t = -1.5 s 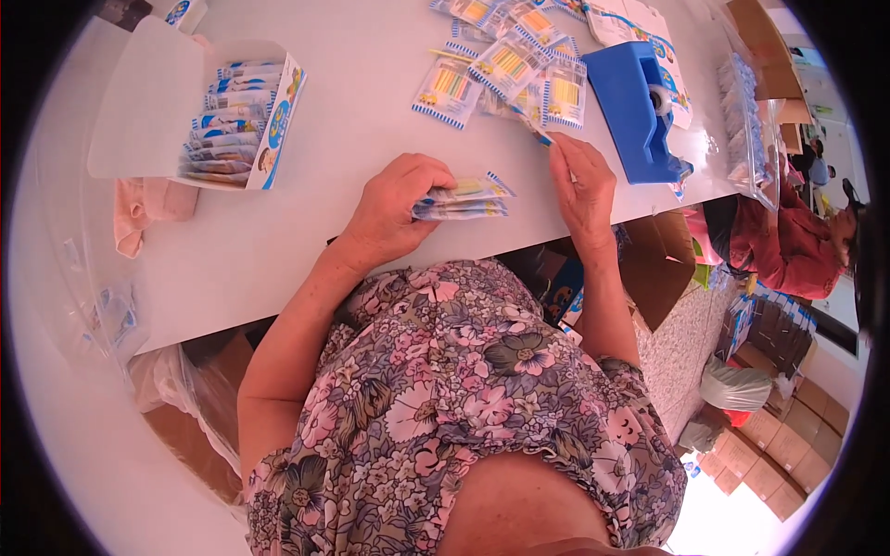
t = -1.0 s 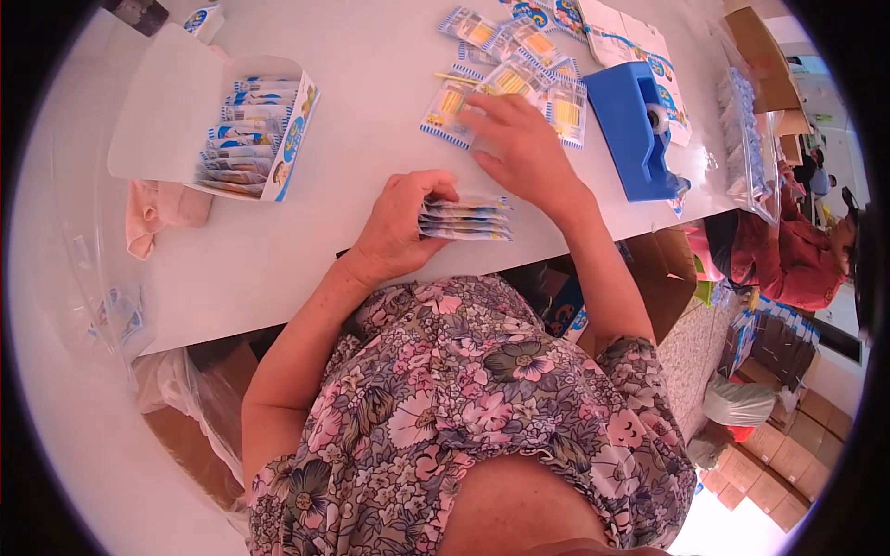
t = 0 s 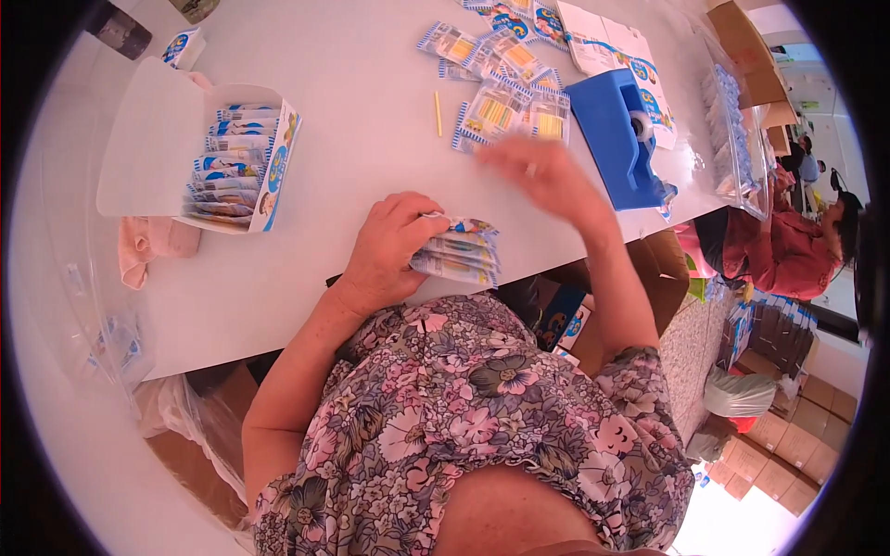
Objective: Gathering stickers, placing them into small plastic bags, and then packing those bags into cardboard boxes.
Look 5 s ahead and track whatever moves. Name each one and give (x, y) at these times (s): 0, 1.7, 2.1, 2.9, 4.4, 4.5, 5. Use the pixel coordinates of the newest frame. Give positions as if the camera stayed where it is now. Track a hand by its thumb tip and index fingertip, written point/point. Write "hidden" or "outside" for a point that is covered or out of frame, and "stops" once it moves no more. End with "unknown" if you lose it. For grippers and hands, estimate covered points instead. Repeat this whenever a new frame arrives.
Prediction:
small blue-edged clear packet: (548, 122) (524, 117) (527, 130) (533, 155) (533, 155) (533, 155) (480, 160)
small blue-edged clear packet: (516, 56) (516, 56) (513, 57) (468, 149) hidden hidden hidden
left hand: (431, 253)/(443, 218) (436, 259)/(445, 214) (439, 263)/(441, 206) (442, 257)/(439, 212) (444, 265)/(444, 212) stops
right hand: (494, 185)/(477, 171) (539, 117)/(544, 100) (514, 77)/(517, 70) (514, 137)/(510, 127) (455, 71)/(465, 50) (464, 66)/(475, 42) (495, 171)/(497, 157)

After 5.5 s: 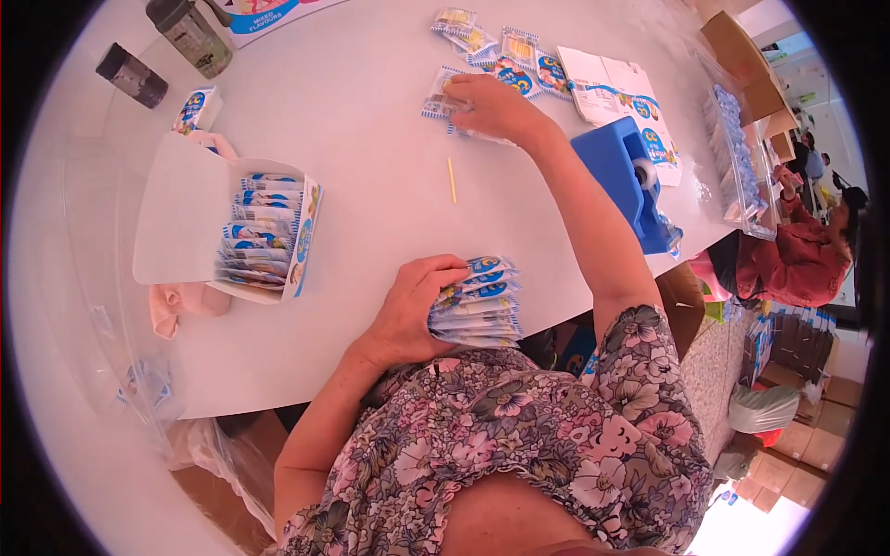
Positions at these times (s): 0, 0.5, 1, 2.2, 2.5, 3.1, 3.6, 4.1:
stack of blue-edged packets: (476, 302) (475, 301) (475, 307) (546, 254) (516, 249) (305, 253) (302, 250) (316, 248)
white and blue cardboard box: (264, 232) (264, 232) (264, 232) (264, 232) (264, 232) (319, 243) (317, 244) (311, 246)
small blue-edged clear packet: (448, 92) (453, 166) (460, 277) hidden hidden hidden hidden hidden
left hand: (462, 331)/(465, 271) (461, 329)/(467, 274) (466, 326)/(463, 272) (376, 314)/(275, 306) (294, 270)/(190, 272) (364, 294)/(242, 261) (364, 299)/(243, 265) (369, 296)/(304, 251)
right hand: (454, 115)/(449, 98) (436, 97)/(440, 83) (471, 236)/(449, 223) (500, 303)/(520, 233) (492, 285)/(502, 233) (328, 277)/(329, 231) (316, 272)/(317, 221) (336, 211)/(332, 182)

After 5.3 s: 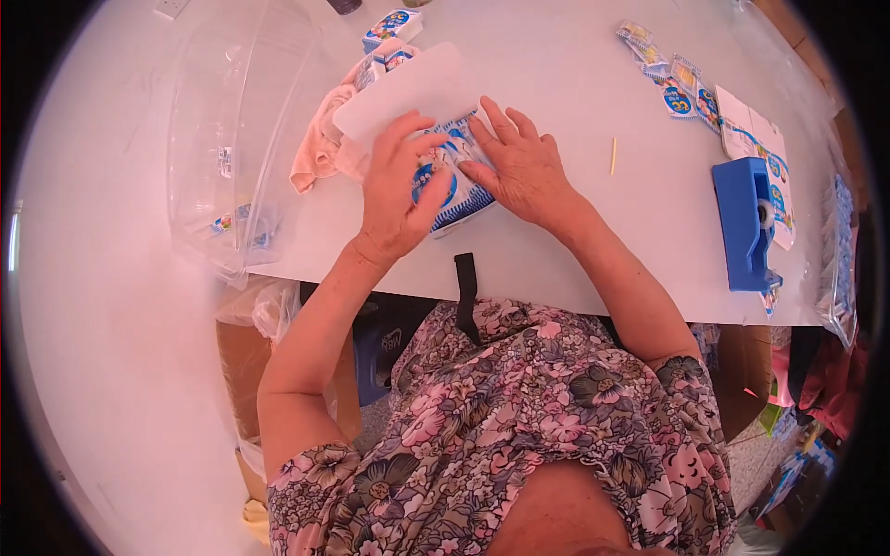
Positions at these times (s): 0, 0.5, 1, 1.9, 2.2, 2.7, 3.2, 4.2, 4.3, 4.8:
white and blue cardboard box: (448, 170) (451, 170) (452, 167) (465, 171) (468, 157) (461, 144) (462, 145) (462, 137) stops
left hand: (448, 177)/(441, 128) (499, 217)/(485, 139) (488, 226)/(509, 156) (448, 207)/(461, 170) (454, 200)/(466, 158) (446, 195)/(452, 158) (444, 191)/(446, 169) (454, 168)/(450, 140) (450, 177)/(446, 145) (439, 182)/(443, 150)
right hand: (467, 167)/(478, 121) (497, 151)/(477, 128) (460, 20)/(430, 64) (515, 205)/(476, 167) (516, 191)/(475, 150) (517, 178)/(477, 143) (518, 179)/(486, 146) (506, 155)/(486, 130) (508, 160)/(487, 133) (518, 163)/(487, 134)

